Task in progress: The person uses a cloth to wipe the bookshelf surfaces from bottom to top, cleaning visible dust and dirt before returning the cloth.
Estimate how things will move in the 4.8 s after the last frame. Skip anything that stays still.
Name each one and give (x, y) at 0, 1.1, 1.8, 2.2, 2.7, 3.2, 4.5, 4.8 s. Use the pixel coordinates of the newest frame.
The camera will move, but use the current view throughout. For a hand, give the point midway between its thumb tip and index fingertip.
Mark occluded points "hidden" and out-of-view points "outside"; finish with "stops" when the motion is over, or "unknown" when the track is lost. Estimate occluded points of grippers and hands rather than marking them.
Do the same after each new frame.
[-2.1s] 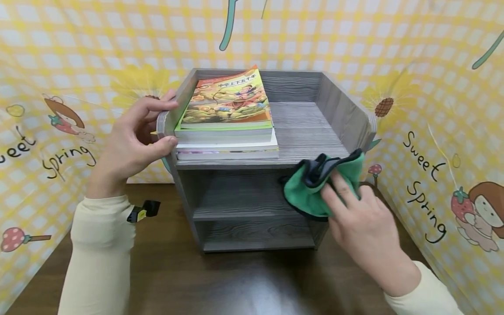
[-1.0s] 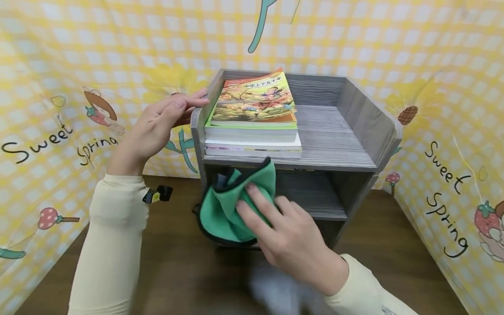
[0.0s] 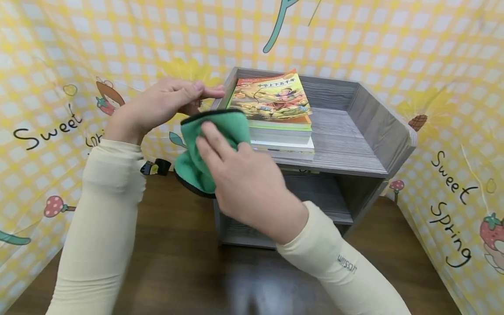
green cloth with black trim: (209, 151) (219, 225) (218, 215) (190, 241) (211, 244) (218, 209) (275, 211) (308, 214)
left hand: (208, 94) (216, 114) (218, 113) stops
right hand: (203, 155) (209, 230) (209, 220) (197, 243) (223, 241) (227, 210) (284, 209) (317, 213)

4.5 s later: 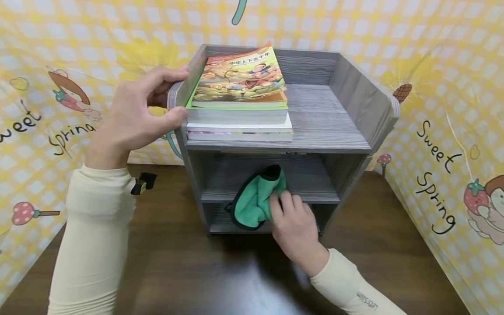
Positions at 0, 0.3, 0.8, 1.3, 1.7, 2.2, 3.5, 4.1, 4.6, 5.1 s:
green cloth with black trim: (257, 198) (291, 198) (311, 198) (212, 200) (215, 198) (292, 196) (394, 164) (378, 174) (355, 206) (342, 231)
right hand: (267, 196) (301, 197) (317, 199) (228, 196) (226, 195) (302, 196) (379, 167) (360, 179) (336, 214) (322, 235)

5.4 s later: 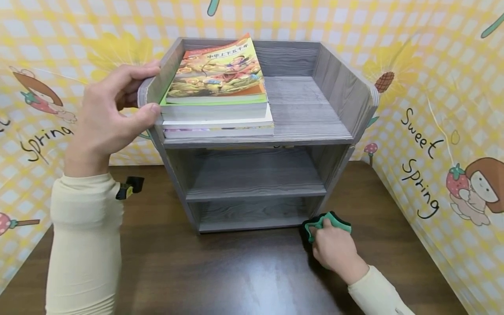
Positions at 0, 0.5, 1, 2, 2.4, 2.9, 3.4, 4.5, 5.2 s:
green cloth with black trim: (327, 227) (347, 210) (331, 221) (328, 233) (322, 230) (289, 232) (247, 234) (302, 235) (229, 240)
left hand: (150, 89) (152, 90) (153, 93) (174, 169) (173, 169) (174, 170) (174, 171) (174, 172) (173, 167)
right hand: (308, 236) (328, 208) (314, 218) (308, 232) (298, 232) (260, 229) (216, 234) (284, 233) (210, 239)

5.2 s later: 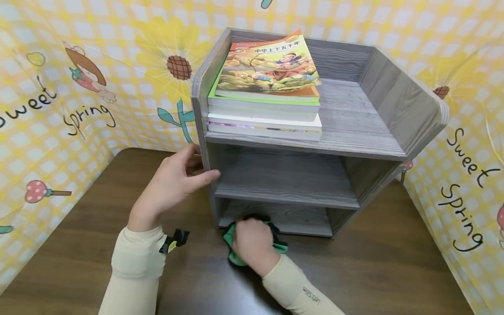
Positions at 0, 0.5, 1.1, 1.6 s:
green cloth with black trim: (250, 240) (217, 235) (213, 220) (216, 223)
left hand: (208, 160) (206, 143) stops
right hand: (232, 236) (213, 223) (212, 212) (209, 213)

